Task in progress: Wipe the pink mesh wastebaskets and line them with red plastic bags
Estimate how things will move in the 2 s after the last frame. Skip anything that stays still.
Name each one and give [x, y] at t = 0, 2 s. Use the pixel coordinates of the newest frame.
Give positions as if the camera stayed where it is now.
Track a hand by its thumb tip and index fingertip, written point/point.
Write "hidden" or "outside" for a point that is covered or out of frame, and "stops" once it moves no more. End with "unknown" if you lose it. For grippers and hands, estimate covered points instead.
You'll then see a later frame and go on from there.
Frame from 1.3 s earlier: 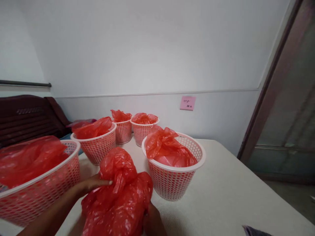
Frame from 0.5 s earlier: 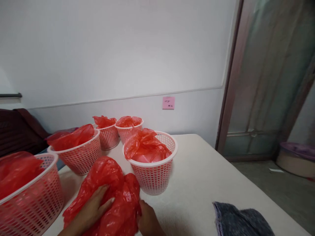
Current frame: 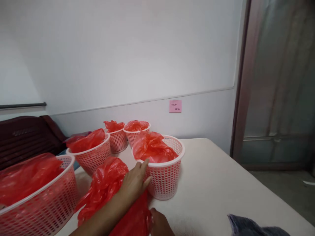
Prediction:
pile of empty red plastic bags: [114, 197] [103, 212]
left hand: [149, 176]/[148, 160] [109, 227]/[108, 210]
right hand: [148, 217]/[144, 217] [121, 221]/[119, 209]

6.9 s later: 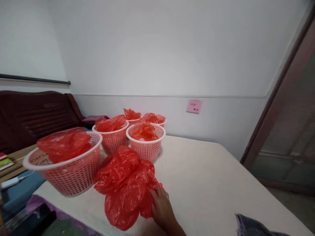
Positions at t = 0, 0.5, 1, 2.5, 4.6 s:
right hand: [153, 201]/[147, 191] [168, 207]/[169, 219] outside unknown

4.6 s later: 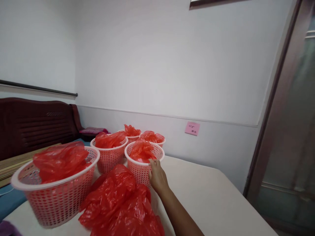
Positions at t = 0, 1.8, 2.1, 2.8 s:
pink mesh wastebasket: [143, 165] outside outside outside
filled red plastic bag: [142, 151] [142, 151] [195, 202] [192, 206]
right hand: [152, 171]/[149, 160] [242, 234]/[233, 218] [193, 200]/[197, 173] [196, 200]/[194, 200]

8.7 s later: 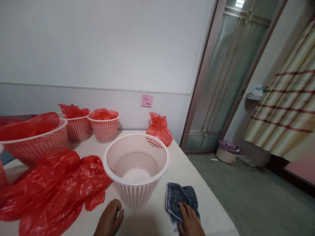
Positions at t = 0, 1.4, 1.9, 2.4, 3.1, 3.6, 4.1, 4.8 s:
pink mesh wastebasket: [136, 170] [136, 170] [140, 173] [142, 206] [164, 216] [164, 219] [149, 218] outside
dark blue-gray cloth: [182, 203] outside outside outside outside [120, 203] [186, 186] [157, 179]
left hand: [123, 209]/[120, 213] [104, 230]/[113, 213] [114, 170]/[112, 164] outside/[92, 201] outside/[117, 214] outside/[109, 216] outside/[98, 218] [77, 235]/[87, 207]

